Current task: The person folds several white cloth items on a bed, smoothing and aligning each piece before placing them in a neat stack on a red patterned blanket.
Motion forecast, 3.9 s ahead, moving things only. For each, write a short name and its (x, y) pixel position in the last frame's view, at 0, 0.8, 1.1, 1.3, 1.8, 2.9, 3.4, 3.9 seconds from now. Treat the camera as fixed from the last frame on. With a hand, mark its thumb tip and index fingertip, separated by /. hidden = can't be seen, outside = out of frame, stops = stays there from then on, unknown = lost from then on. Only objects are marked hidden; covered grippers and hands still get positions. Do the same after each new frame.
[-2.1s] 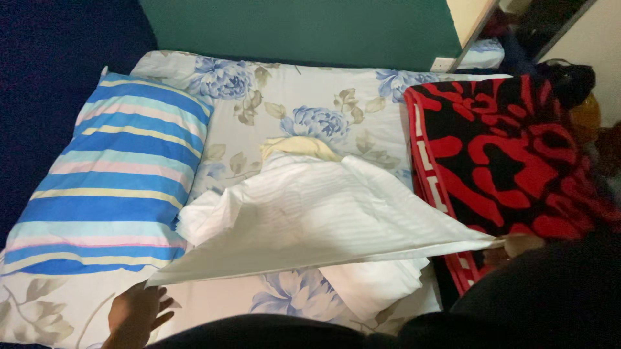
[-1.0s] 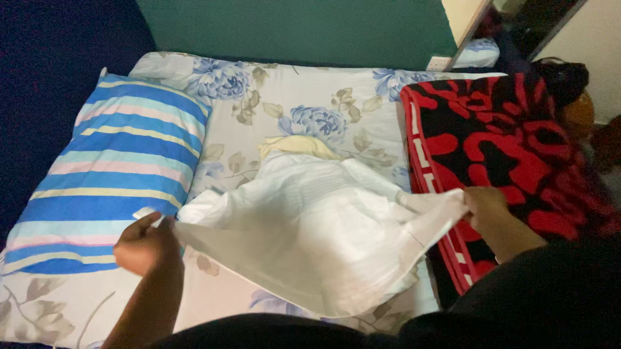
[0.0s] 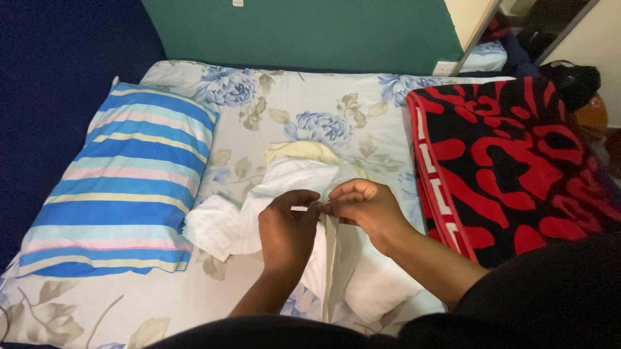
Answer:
white striped pillowcase: (320, 247) (326, 253) (330, 256) (328, 254) (325, 262) (359, 257) (376, 251) (404, 215)
left hand: (318, 206)/(315, 199) (333, 215)/(322, 197) (338, 225)/(324, 197) (333, 216)/(322, 198) (332, 218)/(325, 207) (358, 218)/(352, 209) (378, 220)/(373, 215) (346, 221)/(335, 230)
right hand: (333, 206)/(333, 197) (341, 206)/(341, 193) (349, 203)/(346, 185) (350, 206)/(341, 186) (328, 234)/(334, 217) (374, 185)/(361, 186) (393, 177)/(379, 178) (451, 103)/(433, 103)

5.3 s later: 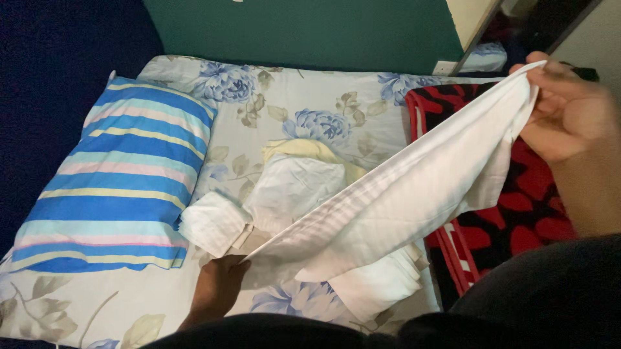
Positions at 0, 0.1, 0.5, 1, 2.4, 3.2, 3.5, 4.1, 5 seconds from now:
white striped pillowcase: (403, 199) (406, 199) (413, 200) (410, 189) (387, 219) (405, 180) (375, 193) (363, 204) (322, 207)
left hand: (248, 263)/(246, 262) (247, 264)/(245, 262) (254, 285)/(258, 276) (336, 269)/(331, 242) (371, 202)/(363, 207) (292, 235)/(293, 224) (255, 225)/(258, 214) (225, 219)/(222, 211) (148, 209)/(154, 202)
right hand: (535, 66)/(536, 59) (544, 72)/(541, 65) (548, 69)/(551, 61) (499, 55)/(476, 47) (413, 116)/(398, 113) (555, 16)/(534, 36) (537, 45)/(521, 49) (518, 78)/(506, 81) (484, 107)/(470, 109)

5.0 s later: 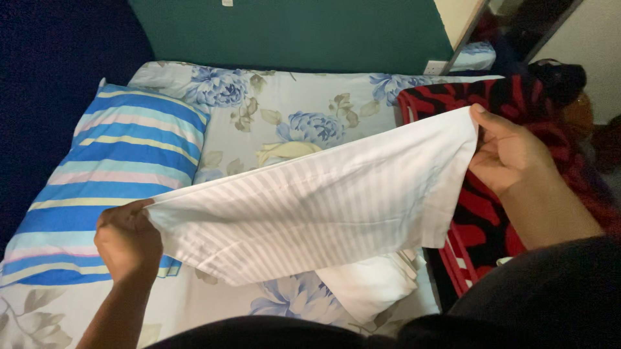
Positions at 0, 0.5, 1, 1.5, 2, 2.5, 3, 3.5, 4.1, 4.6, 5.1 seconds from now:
white striped pillowcase: (320, 208) (294, 206) (292, 204) (276, 204) (285, 206) (276, 200) (280, 200) (284, 201) (270, 221) (287, 223) (323, 248)
left hand: (142, 211)/(148, 203) (111, 177)/(92, 178) (92, 172)/(89, 173) (78, 155)/(74, 157) (95, 185)/(101, 177) (79, 171)/(85, 164) (73, 181)/(84, 176) (81, 189)/(84, 178) (77, 185)/(64, 192) (203, 159)/(195, 155) (311, 190)/(309, 178)
right hand: (485, 106)/(470, 108) (473, 122)/(462, 125) (483, 128)/(471, 130) (467, 131)/(456, 133) (475, 141)/(464, 141) (458, 144)/(456, 134) (466, 143)/(467, 134) (465, 144)/(462, 129) (460, 153)/(460, 150) (392, 163)/(385, 159) (336, 186)/(328, 180)

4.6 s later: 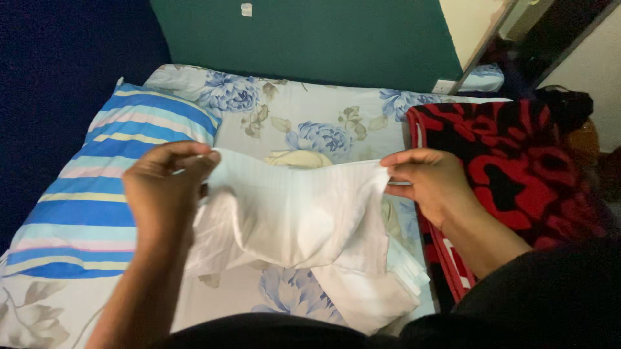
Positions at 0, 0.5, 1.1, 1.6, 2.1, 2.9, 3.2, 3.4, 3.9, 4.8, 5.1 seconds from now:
white striped pillowcase: (291, 221) (325, 246) (331, 250) (335, 254) (329, 255) (315, 250) (322, 235) (326, 223) (334, 212) (342, 208) (356, 198)
left hand: (214, 156)/(207, 151) (316, 189)/(314, 177) (332, 197)/(318, 183) (317, 192)/(313, 191) (328, 203)/(326, 194) (312, 177)/(309, 162) (287, 148)/(273, 141) (312, 182)/(307, 167) (324, 191)/(309, 184) (329, 224)/(322, 214) (325, 248)/(316, 231)
right hand: (395, 168)/(388, 164) (339, 187)/(332, 181) (340, 184)/(332, 172) (337, 193)/(335, 178) (351, 174)/(340, 170) (320, 191)/(308, 170) (321, 168)/(323, 170) (337, 161)/(334, 165) (362, 145)/(351, 156) (382, 125)/(364, 130) (410, 90)/(390, 85)

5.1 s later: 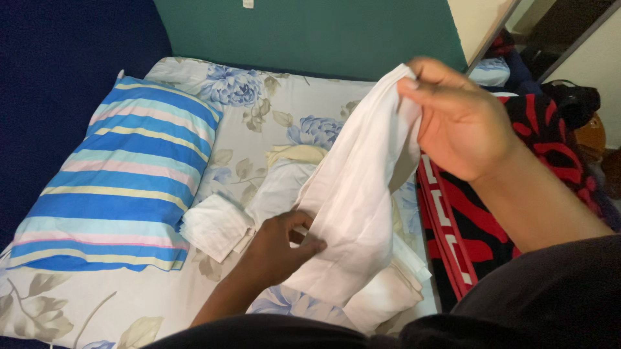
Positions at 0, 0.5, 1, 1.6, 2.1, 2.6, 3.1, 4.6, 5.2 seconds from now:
white striped pillowcase: (357, 194) (387, 164) (381, 161) (374, 160) (374, 165) (371, 169) (324, 210) (326, 200) (294, 221)
left hand: (325, 244)/(316, 227) (283, 236)/(279, 222) (252, 204)/(251, 194) (241, 187)/(242, 199) (247, 193)/(239, 205) (236, 212)/(231, 197) (220, 197)/(229, 184) (224, 182)/(223, 171) (306, 168)/(299, 140)
right hand: (412, 85)/(391, 79) (528, 24)/(510, 15) (538, 44)/(518, 41) (519, 57)/(496, 52) (514, 66)/(489, 61) (504, 70)/(485, 71) (447, 150)/(443, 154) (442, 169)/(439, 163) (335, 188)/(328, 166)

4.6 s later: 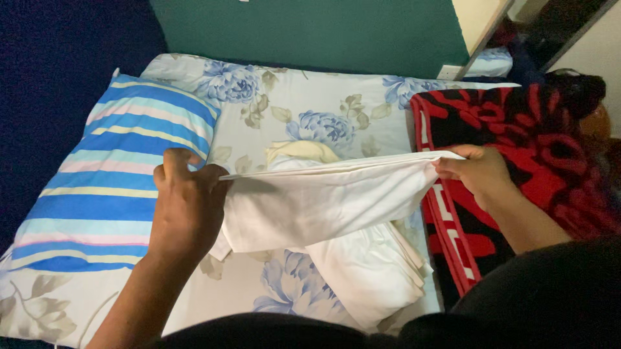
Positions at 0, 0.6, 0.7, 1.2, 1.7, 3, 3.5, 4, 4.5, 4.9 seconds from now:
white striped pillowcase: (325, 199) (292, 220) (295, 222) (312, 235) (336, 198) (320, 146) (326, 214) (334, 239) (332, 253) (332, 258)
left hand: (222, 183)/(221, 171) (304, 168)/(296, 140) (303, 173)/(300, 148) (331, 174)/(316, 158) (295, 212)/(290, 207) (248, 98)/(253, 88) (286, 251)/(292, 247) (287, 284)/(295, 282) (286, 310)/(288, 307) (286, 329)/(285, 322)
right hand: (441, 165)/(438, 159) (333, 187)/(326, 165) (322, 188)/(318, 168) (343, 166)/(337, 158) (397, 126)/(393, 121) (391, 105)/(408, 97) (400, 239)/(386, 233) (411, 275)/(385, 268) (407, 299)/(400, 294) (406, 311)/(398, 306)

